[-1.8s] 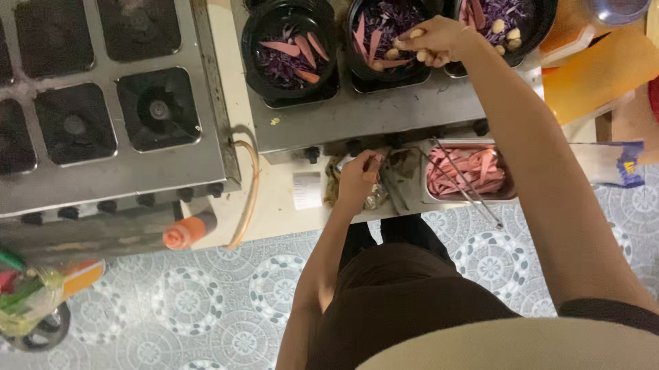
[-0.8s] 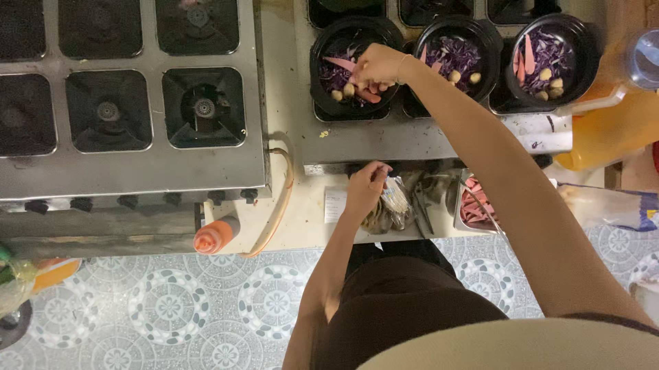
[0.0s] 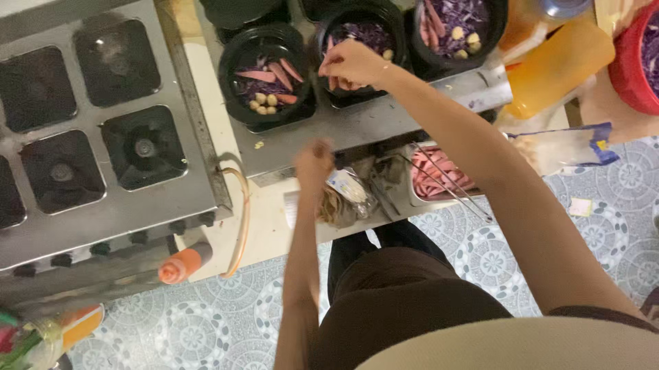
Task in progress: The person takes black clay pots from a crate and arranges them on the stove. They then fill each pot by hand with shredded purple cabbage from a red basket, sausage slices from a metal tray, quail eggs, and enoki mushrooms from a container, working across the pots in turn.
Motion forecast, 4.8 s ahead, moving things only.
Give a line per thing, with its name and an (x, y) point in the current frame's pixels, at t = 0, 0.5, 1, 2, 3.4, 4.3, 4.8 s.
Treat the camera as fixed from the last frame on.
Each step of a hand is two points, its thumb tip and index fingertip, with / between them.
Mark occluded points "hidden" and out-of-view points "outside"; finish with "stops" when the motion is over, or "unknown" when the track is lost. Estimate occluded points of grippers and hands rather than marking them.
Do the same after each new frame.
clear plastic quail egg bag with blue top: (561, 147) (561, 147) (577, 161) (522, 164) (503, 160) (522, 160) (522, 160)
metal tongs: (449, 184) (449, 184) (449, 184) (449, 184) (449, 184) (438, 156) (461, 188)
left hand: (326, 142)/(325, 140) (258, 96)/(242, 97) (529, 155)/(538, 138) (527, 144)/(518, 142) (466, 148)/(467, 131) (376, 204)/(375, 191) (361, 226)/(344, 216)
right hand: (324, 70)/(323, 76) (485, 125)/(473, 128) (533, 134)/(515, 135) (549, 152)/(557, 144) (504, 160)/(507, 146) (457, 178)/(451, 158) outside

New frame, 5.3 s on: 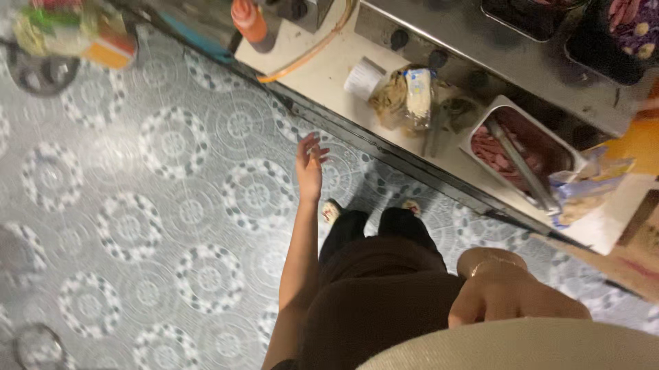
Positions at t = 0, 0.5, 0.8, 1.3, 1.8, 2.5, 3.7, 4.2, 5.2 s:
blue and clear enoki mushroom packet: (418, 95) (418, 95) (418, 95) (411, 124) (434, 112) (435, 59) (419, 54) (402, 79) (397, 105)
left hand: (316, 146)/(313, 134) (341, 99)/(344, 89) (341, 74)/(345, 68) (357, 70)/(364, 68) (404, 102)/(416, 77) (441, 82)/(458, 45) (389, 94)/(422, 73) (360, 109)/(384, 107) (358, 123)/(388, 135)
right hand: (485, 314)/(455, 311) (426, 227)/(392, 212) (433, 147)/(404, 131) (406, 135)/(430, 127) (415, 125)/(444, 124) (403, 95)/(437, 73) (436, 72)/(443, 52) (419, 83)/(423, 57) (411, 53)/(404, 69)

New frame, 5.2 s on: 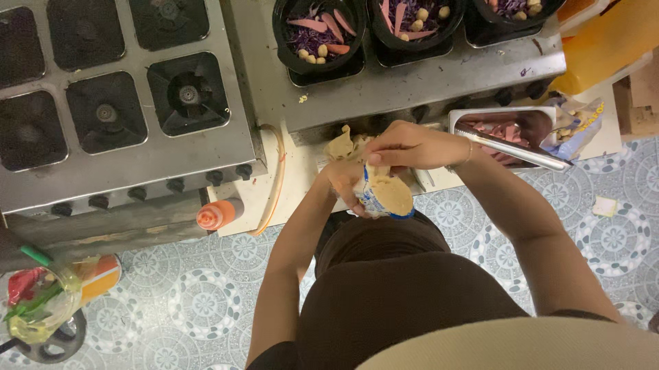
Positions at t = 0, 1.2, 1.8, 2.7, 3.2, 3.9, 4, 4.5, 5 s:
blue and clear enoki mushroom packet: (384, 192) (378, 163) (343, 92) (322, 57) (321, 57) (289, 66) (289, 66) (290, 69) (310, 67)
bunch of white enoki mushrooms: hidden hidden hidden (323, 33) (323, 26) (314, 21) (311, 25) (310, 33) (308, 4)
left hand: (356, 211)/(386, 200) (356, 192)/(376, 184) (343, 122)/(333, 79) (324, 80)/(309, 43) (323, 78)/(308, 37) (295, 86)/(276, 55) (294, 86)/(275, 56) (294, 90)/(275, 59) (313, 86)/(298, 54)
right hand: (370, 160)/(369, 166) (352, 130)/(353, 134) (326, 63)/(327, 66) (327, 20)/(328, 24) (319, 27)/(321, 27) (342, 5)/(339, 2) (340, 11)/(335, 4) (329, 36)/(321, 26) (311, 41)/(313, 36)

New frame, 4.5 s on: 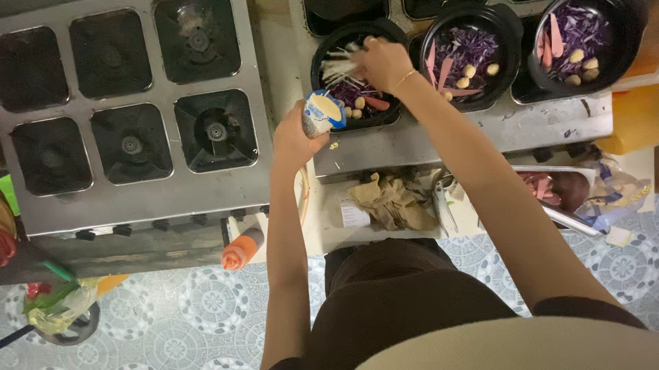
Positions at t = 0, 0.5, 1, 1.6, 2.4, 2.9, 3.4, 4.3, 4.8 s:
blue and clear enoki mushroom packet: (323, 113) (346, 115) (355, 128) (355, 131) (326, 115) (335, 119) (354, 132) (356, 130) (353, 124)
bunch of white enoki mushrooms: hidden hidden (358, 108) (349, 112) (360, 52) (352, 60) stops
left hand: (326, 135)/(308, 102) (346, 133)/(334, 102) (359, 145)/(348, 110) (357, 151)/(346, 112) (331, 135)/(313, 103) (339, 136)/(324, 107) (356, 152)/(345, 115) (354, 150)/(346, 118) (351, 144)/(344, 106)
right hand: (363, 70)/(355, 58) (353, 100)/(354, 92) (355, 102)/(357, 109) (355, 114)/(352, 106) (390, 39)/(386, 38) (357, 88)/(356, 82) (347, 115)/(354, 115) (350, 102)/(360, 110) (353, 104)/(353, 100)

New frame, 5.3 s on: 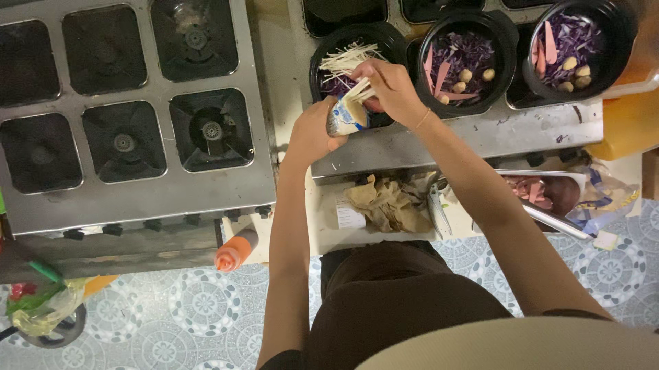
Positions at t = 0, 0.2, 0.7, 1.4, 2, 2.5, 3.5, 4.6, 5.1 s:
blue and clear enoki mushroom packet: (347, 116) (345, 112) (326, 119) (327, 123) (360, 169) (381, 183) (438, 120) (401, 116) (434, 109)
bunch of white enoki mushrooms: (359, 90) (359, 82) (351, 67) (355, 65) stops
bunch of white enoki mushrooms: hidden hidden hidden hidden (352, 152) (380, 158) (448, 96) (433, 52) (456, 49)
left hand: (345, 136)/(336, 101) (343, 132)/(335, 101) (328, 141)/(313, 107) (329, 143)/(313, 109) (364, 185)/(358, 154) (382, 200)/(382, 167) (443, 138)/(432, 102) (410, 130)/(393, 111) (440, 122)/(427, 97)
right hand: (365, 74)/(358, 78) (361, 73)/(359, 72) (379, 51)/(370, 44) (375, 51)/(376, 49) (370, 157)/(373, 154) (395, 166)/(391, 172) (455, 103)/(457, 96) (447, 48)/(440, 39) (454, 95)/(450, 91)

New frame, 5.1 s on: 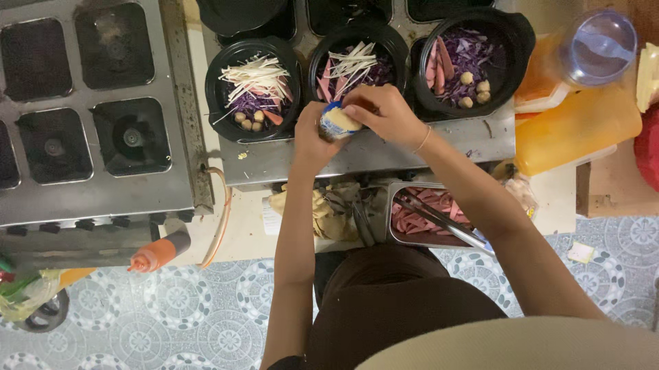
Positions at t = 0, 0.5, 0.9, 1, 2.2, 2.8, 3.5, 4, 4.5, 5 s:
blue and clear enoki mushroom packet: (340, 122) (342, 128) (342, 124) (335, 123) (338, 125) (338, 126) (320, 123) (344, 126) (391, 136) (395, 133)
bunch of white enoki mushrooms: hidden (352, 115) (358, 107) (363, 95) (357, 61) stops
bunch of white enoki mushrooms: hidden hidden hidden hidden (351, 115) (349, 113) (360, 66) stops
left hand: (348, 135)/(331, 111) (350, 141)/(338, 117) (348, 138)/(333, 115) (342, 136)/(325, 114) (346, 137)/(332, 116) (345, 139)/(331, 115) (329, 136)/(315, 117) (349, 141)/(336, 117) (396, 151)/(390, 127) (399, 151)/(396, 125)
right hand: (350, 110)/(349, 105) (354, 108)/(353, 121) (362, 91)/(361, 102) (379, 69)/(374, 80) (351, 112)/(356, 123) (355, 116)/(349, 111) (389, 52)/(381, 47) (362, 116)/(361, 108) (403, 125)/(403, 135) (410, 121)/(406, 127)

